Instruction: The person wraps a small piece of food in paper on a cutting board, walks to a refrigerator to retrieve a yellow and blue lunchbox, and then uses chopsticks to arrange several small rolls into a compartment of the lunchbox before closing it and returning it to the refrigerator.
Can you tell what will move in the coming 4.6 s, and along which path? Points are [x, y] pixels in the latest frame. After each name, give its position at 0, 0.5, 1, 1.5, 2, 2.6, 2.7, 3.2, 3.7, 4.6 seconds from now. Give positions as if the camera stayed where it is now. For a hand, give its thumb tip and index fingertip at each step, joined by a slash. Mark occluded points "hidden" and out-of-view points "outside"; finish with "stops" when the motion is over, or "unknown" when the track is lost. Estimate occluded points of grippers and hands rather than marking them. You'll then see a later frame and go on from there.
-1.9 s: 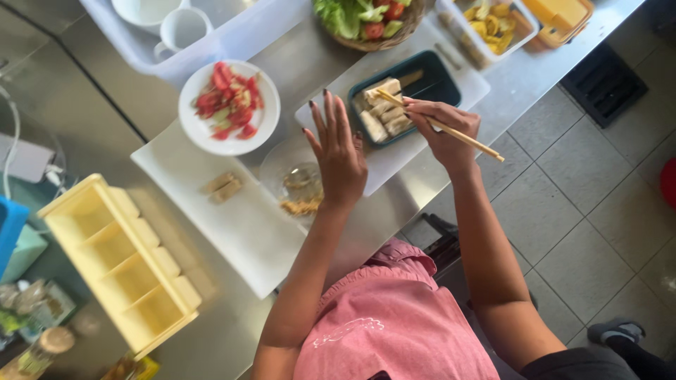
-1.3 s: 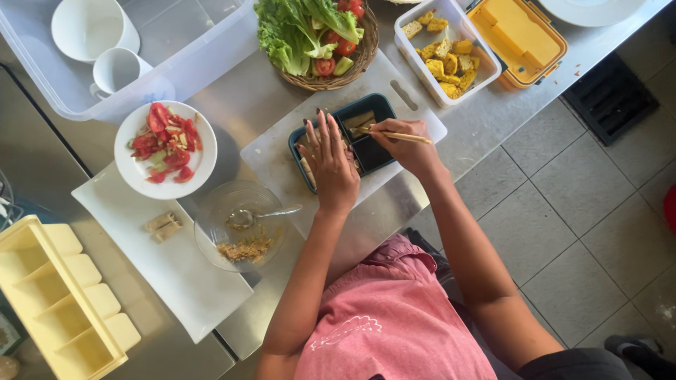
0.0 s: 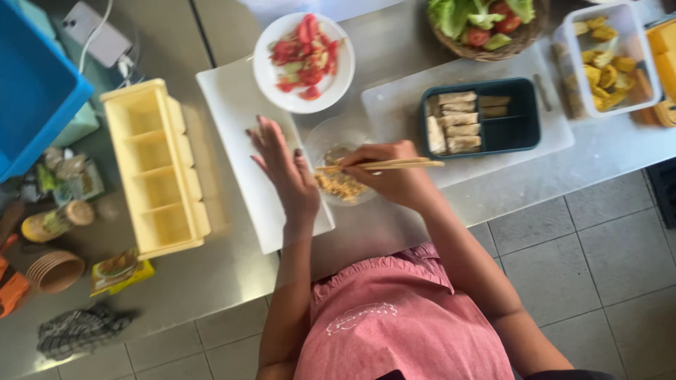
wooden chopsticks: [382, 165] [296, 185] [308, 190] [313, 173] [299, 147] [303, 145] [303, 144] [304, 142] [300, 146] [322, 136]
left hand: [302, 153]/[275, 121] [257, 168]/[231, 139] [262, 170]/[239, 138] [258, 167]/[234, 136] [256, 160]/[232, 132] [261, 157]/[237, 130] [261, 158]/[236, 130] [260, 158]/[237, 131] [259, 157]/[237, 130] [259, 144]/[235, 112]
right hand: [352, 167]/[349, 160] [284, 192]/[285, 186] [293, 191]/[296, 186] [290, 170]/[288, 167] [274, 143]/[274, 138] [277, 142]/[280, 139] [278, 142]/[281, 138] [281, 137]/[284, 133] [278, 149]/[280, 138] [287, 135]/[291, 127]

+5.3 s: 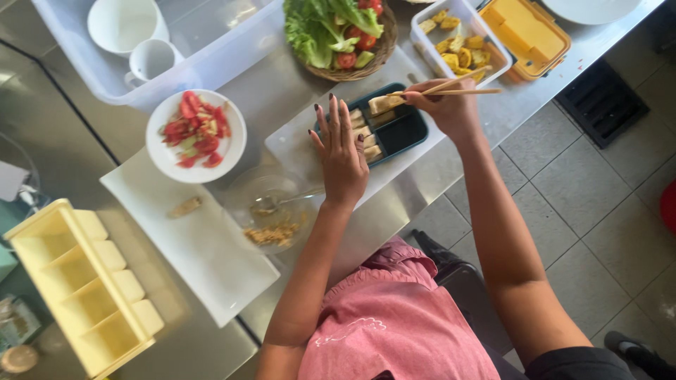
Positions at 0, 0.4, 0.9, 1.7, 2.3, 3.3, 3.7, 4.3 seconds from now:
wooden chopsticks: [444, 90] [418, 87] [429, 86] [211, 194] [201, 194] [215, 196] [215, 216] [235, 201]
left hand: [359, 137]/[341, 103] [370, 130]/[354, 98] [363, 134]/[346, 98] [175, 235]/[134, 223] [175, 226]/[141, 210] [179, 225]/[145, 208] [171, 227]/[136, 210] [170, 226]/[136, 208]
right hand: [408, 94]/[410, 89] [392, 97]/[393, 91] [398, 94]/[400, 87] [190, 208]/[190, 199] [186, 204]/[188, 196] [199, 209]/[202, 203] [196, 224]/[199, 218] [207, 213]/[210, 209]

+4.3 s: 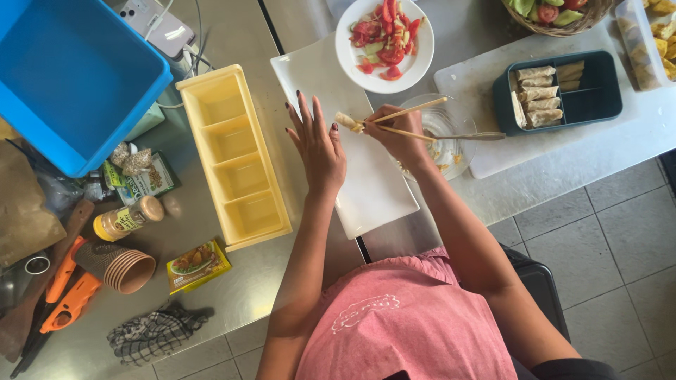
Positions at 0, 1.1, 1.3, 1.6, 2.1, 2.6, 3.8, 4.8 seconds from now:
wooden chopsticks: [399, 122] [632, 72] [625, 69] [627, 64] [618, 28] [350, 41] [351, 64] [361, 58]
small wrapped roll: [350, 123] [572, 80] stops
left hand: [334, 126]/[313, 96] [559, 98]/[563, 55] [561, 95]/[564, 54] [560, 90]/[562, 51] [528, 86]/[528, 43] [395, 105]/[371, 75] [365, 95]/[342, 68] [391, 85]/[371, 57]
right hand: [367, 126]/[370, 123] [606, 78]/[609, 74] [603, 79]/[600, 74] [604, 77]/[600, 72] [627, 12]/[606, 22] [388, 69]/[387, 72] [375, 70]/[378, 62] [403, 53]/[408, 51]

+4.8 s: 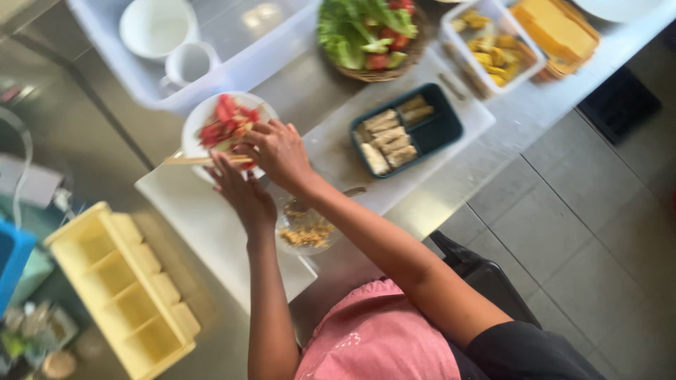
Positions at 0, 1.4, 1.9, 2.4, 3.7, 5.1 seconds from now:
wooden chopsticks: [209, 160] [226, 159] stops
yellow lunchbox lid: [556, 34] [591, 13] [408, 108] [394, 123] [399, 134] [399, 128]
left hand: [252, 171]/[222, 154] [510, 55]/[491, 12] [380, 104]/[362, 106] [366, 130]/[335, 138] [381, 122]/[345, 113] [387, 134]/[337, 137]
right hand: [241, 148]/[248, 143] [661, 27]/[669, 17] [463, 46]/[449, 46] [414, 86]/[399, 72] [423, 100]/[425, 72] [430, 97]/[438, 68]

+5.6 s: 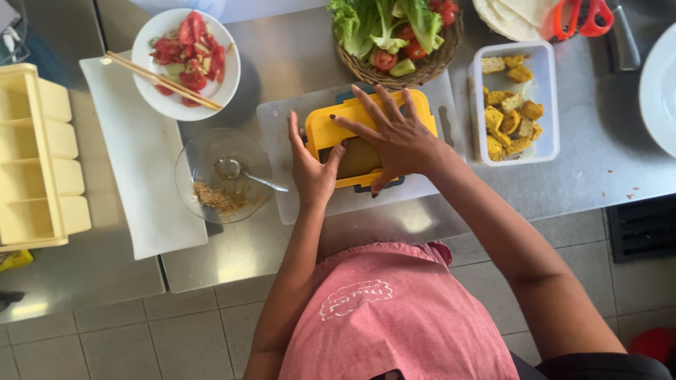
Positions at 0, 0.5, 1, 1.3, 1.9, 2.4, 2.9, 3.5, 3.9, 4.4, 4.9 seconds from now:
dark blue lunchbox base: [370, 146] [367, 136] [385, 139] [402, 149] [397, 159] [406, 168] [403, 180] [390, 189] [398, 182] [425, 183] [440, 186]
yellow lunchbox lid: [370, 138] [370, 137] [375, 143] [380, 146] [373, 148] [383, 146] [390, 149] [386, 156] [383, 153] [392, 162] [384, 165]
left hand: [342, 144]/[290, 117] [331, 142]/[291, 127] [338, 149]/[302, 121] [325, 119]/[324, 76] [347, 114]/[338, 109] [335, 122]/[325, 124] [359, 168]/[326, 142] [360, 184]/[332, 120] [383, 152]/[352, 107] [385, 168]/[371, 125] [377, 173]/[376, 141]
right hand: [378, 196]/[334, 118] [376, 193]/[336, 124] [386, 201]/[338, 137] [392, 197]/[339, 142] [405, 178]/[409, 171] [425, 163]/[429, 162] [409, 183]/[432, 169] [399, 196]/[437, 168] [412, 173]/[418, 167] [443, 172]/[428, 164] [428, 182]/[422, 170]

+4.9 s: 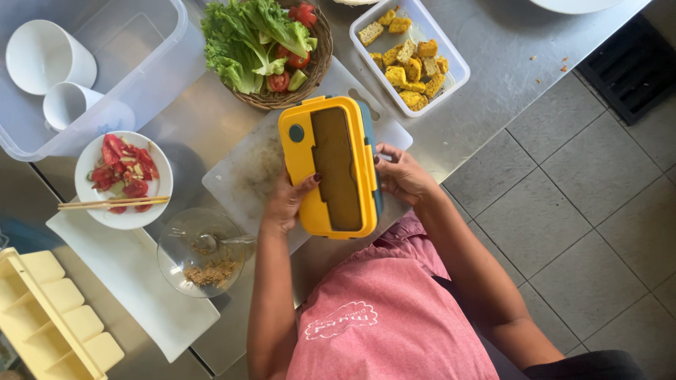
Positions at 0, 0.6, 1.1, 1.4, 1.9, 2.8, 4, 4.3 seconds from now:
dark blue lunchbox base: [337, 167] [306, 161] [242, 222] [187, 279] outside outside outside outside
yellow lunchbox lid: [328, 167] [305, 158] [239, 220] [182, 278] outside outside outside outside
left hand: [320, 178]/[309, 151] [257, 169]/[267, 150] [169, 278]/[205, 230] [117, 352]/[154, 294] outside outside outside outside
right hand: [375, 159]/[368, 151] [355, 121]/[339, 121] [258, 163]/[253, 166] [185, 227]/[188, 223] outside outside outside outside

